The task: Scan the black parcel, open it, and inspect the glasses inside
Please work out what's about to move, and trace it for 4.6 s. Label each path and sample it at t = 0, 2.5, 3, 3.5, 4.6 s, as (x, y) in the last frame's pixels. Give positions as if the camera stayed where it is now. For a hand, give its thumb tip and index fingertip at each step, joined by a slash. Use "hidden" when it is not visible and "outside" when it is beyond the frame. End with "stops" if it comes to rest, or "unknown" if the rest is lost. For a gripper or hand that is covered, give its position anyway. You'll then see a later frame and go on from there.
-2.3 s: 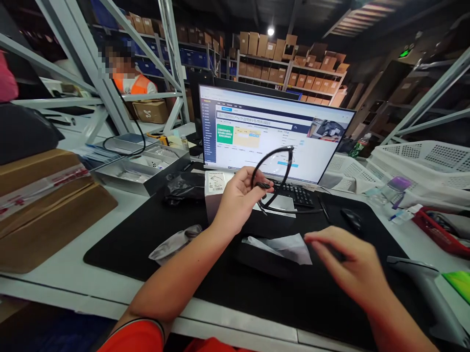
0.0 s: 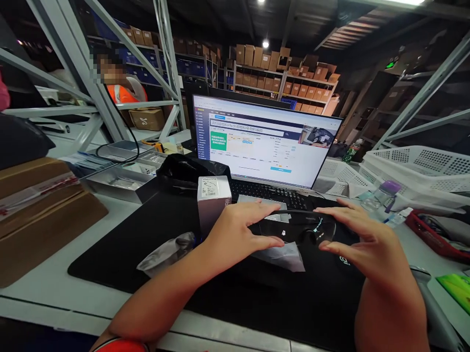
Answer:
black-framed glasses: (295, 228) (296, 221) (289, 210) (285, 215) (289, 218)
white tissue: hidden hidden hidden (414, 218) (310, 233)
left hand: (283, 245)/(285, 208) (271, 217)/(286, 200) (268, 213)/(278, 197) (267, 216)/(276, 200) (281, 231)/(288, 209)

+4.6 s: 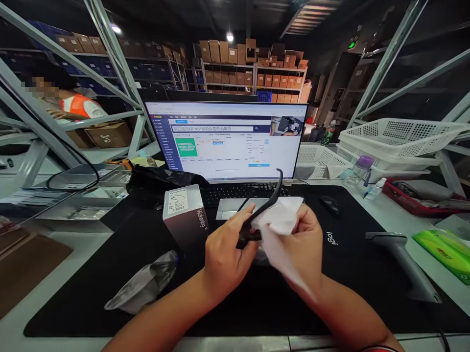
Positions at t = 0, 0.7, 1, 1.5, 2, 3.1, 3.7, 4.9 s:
black-framed glasses: (258, 220) (244, 207) (245, 206) (250, 208) (241, 208) (258, 213) (256, 210) (262, 235)
white tissue: (281, 233) (330, 187) (292, 186) (260, 221) (247, 219) (269, 211) (270, 202) (261, 238)
left hand: (254, 236)/(254, 213) (243, 221)/(240, 207) (244, 225)/(242, 206) (244, 225)/(245, 200) (245, 222)/(242, 201) (250, 229)/(258, 203) (243, 225)/(255, 202) (260, 243)/(258, 233)
right hand: (267, 225)/(288, 231) (322, 178)/(348, 173) (293, 187)/(297, 173) (262, 241)/(252, 215) (244, 242)/(237, 230) (262, 218)/(263, 211) (274, 198)/(271, 196) (255, 234)/(267, 247)

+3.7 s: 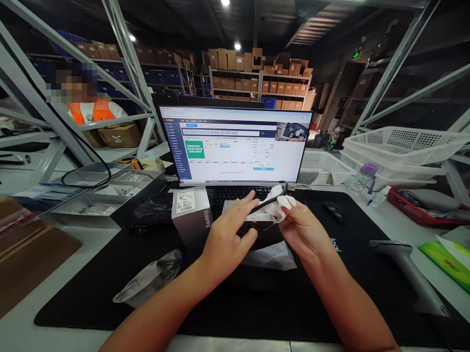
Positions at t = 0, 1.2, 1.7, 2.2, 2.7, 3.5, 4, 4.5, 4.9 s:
black-framed glasses: (263, 210) (268, 235) (268, 240) (256, 242) (295, 185) (270, 228) (271, 224) (270, 223) (266, 218)
white tissue: (277, 203) (266, 238) (267, 240) (281, 257) (289, 209) (279, 209) (283, 211) (282, 208) (303, 198)
left hand: (250, 225)/(262, 202) (266, 243)/(264, 233) (261, 240)/(266, 231) (246, 239)/(258, 229) (253, 231)/(253, 200) (264, 232)/(265, 227) (267, 236)/(268, 230) (268, 235)/(266, 228) (255, 225)/(250, 224)
right hand: (281, 199)/(277, 197) (260, 234)/(273, 247) (261, 236)/(275, 254) (268, 271)/(282, 271) (284, 215)/(285, 207) (282, 206)/(277, 202) (288, 206)/(281, 205) (285, 204)/(279, 201) (301, 196)/(302, 205)

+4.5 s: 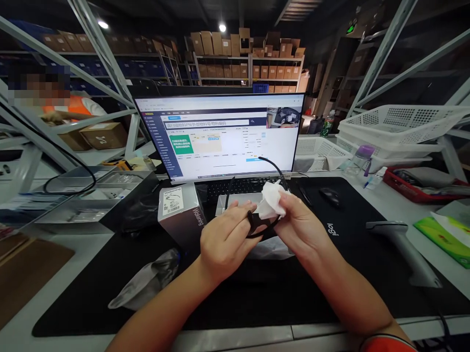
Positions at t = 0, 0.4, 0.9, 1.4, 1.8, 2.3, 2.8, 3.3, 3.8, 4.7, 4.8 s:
black-framed glasses: (261, 217) (258, 212) (265, 239) (260, 234) (262, 234) (257, 231) (251, 225) (249, 231) (261, 236) (262, 238) (266, 238)
white tissue: (272, 200) (296, 188) (274, 250) (282, 242) (290, 219) (266, 242) (256, 227) (266, 242) (333, 182) (286, 241) (295, 231)
left hand: (261, 230)/(258, 223) (247, 220)/(240, 220) (260, 244)/(259, 244) (248, 235)/(248, 241) (245, 235)/(249, 237) (253, 234)/(253, 235) (248, 228)/(251, 230) (244, 228)/(245, 236) (247, 244)/(233, 247) (250, 241)/(252, 244) (250, 242)/(250, 245)
right hand: (275, 196)/(269, 193) (294, 186)/(296, 194) (263, 251)/(289, 247) (274, 248)/(294, 247) (288, 218)/(289, 221) (253, 244)/(274, 250) (247, 235)/(264, 241) (259, 252)/(276, 250) (333, 182)/(325, 188) (283, 250)/(298, 248) (295, 231)/(307, 234)

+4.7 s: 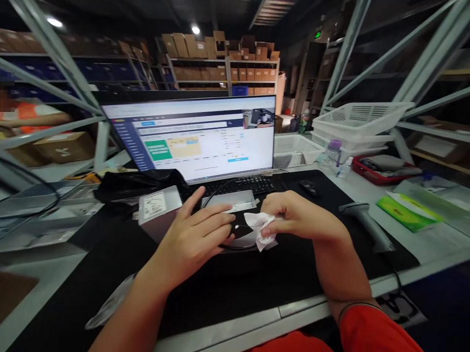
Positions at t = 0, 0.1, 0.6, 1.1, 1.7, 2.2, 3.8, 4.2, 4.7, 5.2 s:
black-framed glasses: (239, 229) (243, 229) (235, 220) (226, 218) (213, 209) (207, 205) (269, 167) (293, 156) stops
white tissue: (261, 229) (269, 219) (352, 186) (406, 208) (384, 212) hidden hidden hidden hidden hidden
frosted plastic bag: (250, 245) (250, 245) (250, 245) (250, 245) (250, 245) (250, 245) (259, 241) (251, 235) (241, 252) (251, 237)
left hand: (228, 233)/(230, 236) (228, 234)/(228, 236) (220, 230)/(209, 232) (219, 226)/(210, 223) (209, 216)/(206, 215) (201, 213)/(197, 212) (255, 244)/(248, 228) (243, 237)/(245, 242) (240, 276)/(241, 235) (234, 204)/(235, 206)
right hand: (258, 236)/(271, 233) (268, 219)/(279, 220) (350, 187)/(356, 185) (403, 207)/(410, 211) (378, 208)/(384, 212) unknown

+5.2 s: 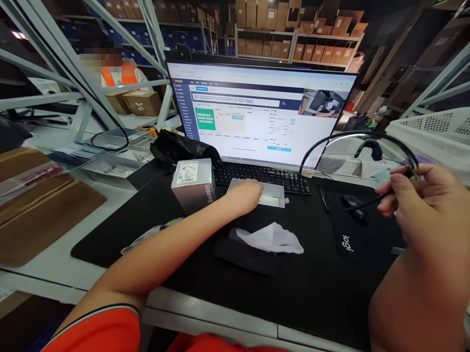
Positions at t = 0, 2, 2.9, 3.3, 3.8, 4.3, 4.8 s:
black-framed glasses: (361, 159) hidden hidden (342, 166) (328, 163) (339, 148) (344, 143)
narrow translucent temple sleeve: hidden (251, 248) (259, 254) (255, 256) (255, 243) (260, 209) (265, 217)
frosted plastic bag: (270, 239) (214, 228) stops
left hand: (262, 196)/(262, 198) (203, 239)/(209, 226) (239, 253)/(239, 260) (229, 256)/(234, 262) (233, 252)/(247, 241) (259, 199)/(234, 174) (272, 215)/(264, 199)

